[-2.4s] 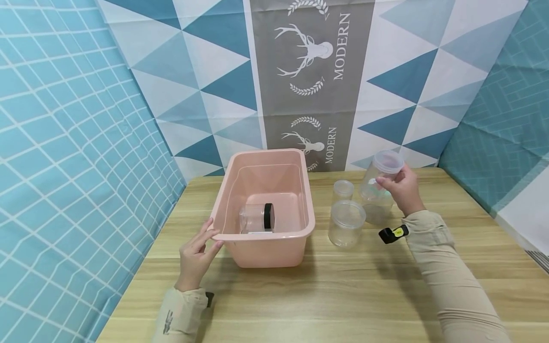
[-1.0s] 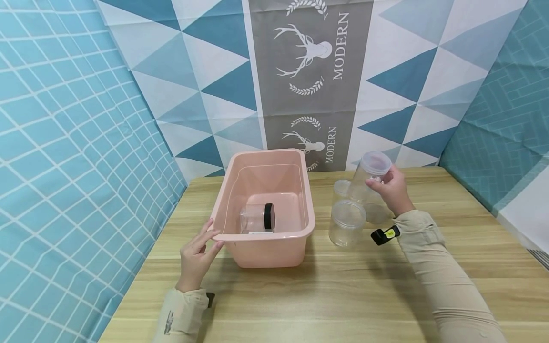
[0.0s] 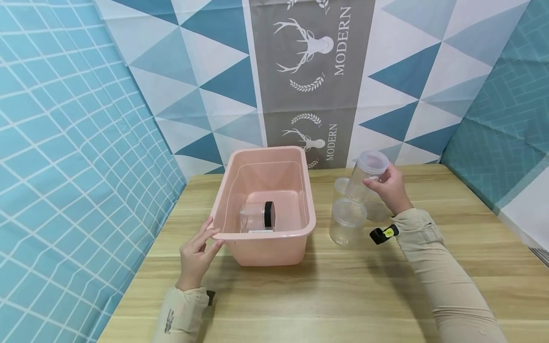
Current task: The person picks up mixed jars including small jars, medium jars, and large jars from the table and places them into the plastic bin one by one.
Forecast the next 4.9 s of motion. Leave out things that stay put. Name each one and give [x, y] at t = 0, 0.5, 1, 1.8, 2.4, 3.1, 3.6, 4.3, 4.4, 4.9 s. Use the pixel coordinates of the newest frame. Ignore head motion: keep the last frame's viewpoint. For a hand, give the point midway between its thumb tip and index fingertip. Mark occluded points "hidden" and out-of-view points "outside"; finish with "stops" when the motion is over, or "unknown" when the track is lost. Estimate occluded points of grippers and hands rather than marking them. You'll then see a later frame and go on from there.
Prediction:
tall narrow clear jar with translucent lid: [365, 176] [359, 176] [356, 176] [348, 178] [342, 175] [327, 173] [322, 169] [306, 166] [302, 167] [287, 171]
right hand: [363, 169] [357, 169] [354, 169] [345, 173] [338, 170] [323, 168] [318, 164] [299, 163] [295, 165] [278, 173]

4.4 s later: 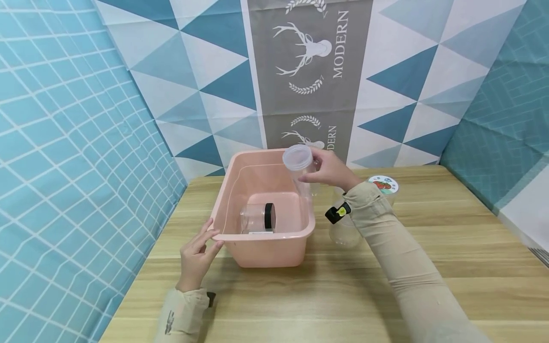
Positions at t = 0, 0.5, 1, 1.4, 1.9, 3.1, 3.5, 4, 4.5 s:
tall narrow clear jar with translucent lid: [301, 168] [286, 172] [273, 182] [265, 187] [263, 192] [282, 219] stops
clear jar with black lid: [257, 217] [257, 217] [257, 217] [257, 217] [257, 217] [264, 195] stops
right hand: [294, 166] [277, 174] [263, 187] [256, 192] [261, 198] [275, 191] [291, 192] [300, 197] [313, 202]

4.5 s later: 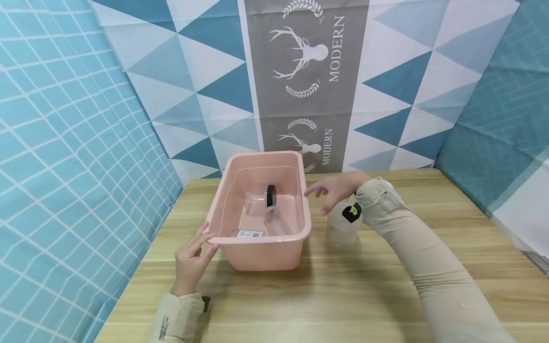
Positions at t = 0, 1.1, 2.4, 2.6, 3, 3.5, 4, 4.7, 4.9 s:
right hand: [309, 204] [336, 209] [345, 203] [345, 205] [344, 211] [345, 215] [341, 217] stops

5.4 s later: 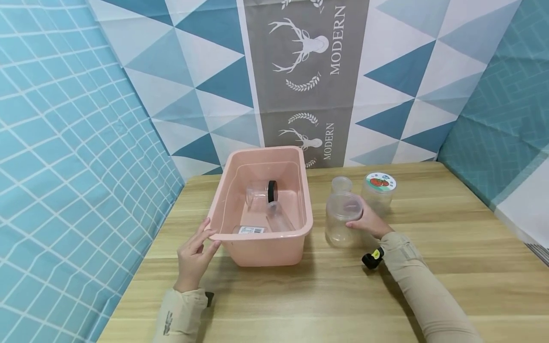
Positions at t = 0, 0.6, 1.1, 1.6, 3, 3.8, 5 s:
wide clear jar with translucent lid: [343, 219] [344, 209] [348, 202] [350, 197] [353, 182] [351, 176] [347, 166]
right hand: [344, 211] [347, 203] [351, 197] [354, 193] [357, 176] [354, 170] [349, 160]

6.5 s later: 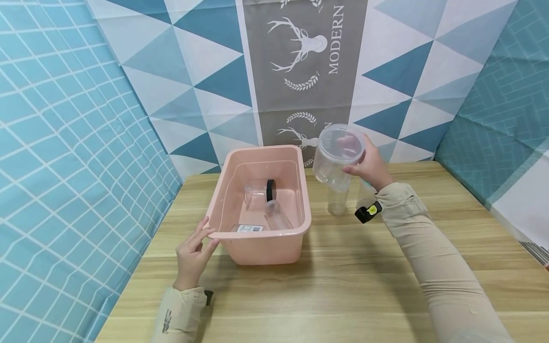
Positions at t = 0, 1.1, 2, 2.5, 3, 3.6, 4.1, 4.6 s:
wide clear jar with translucent lid: [338, 156] [320, 158] [291, 165] [283, 168] [273, 174] [267, 186] [266, 190] [264, 194]
right hand: [339, 150] [317, 152] [282, 161] [273, 165] [259, 171] [252, 186] [246, 190] [243, 193]

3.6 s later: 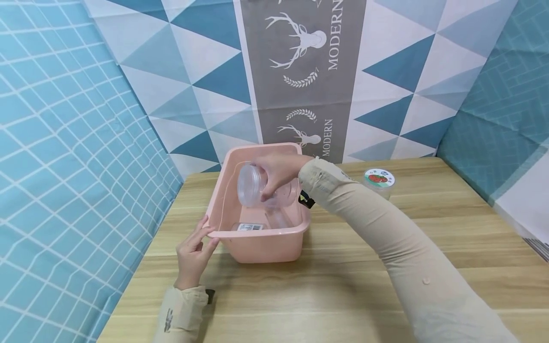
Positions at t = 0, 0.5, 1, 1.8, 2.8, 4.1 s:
wide clear jar with translucent lid: [266, 185] [265, 189] [262, 193] [260, 197] [259, 207] [259, 207]
right hand: [250, 186] [245, 190] [242, 192] [240, 198] [249, 186] [307, 172]

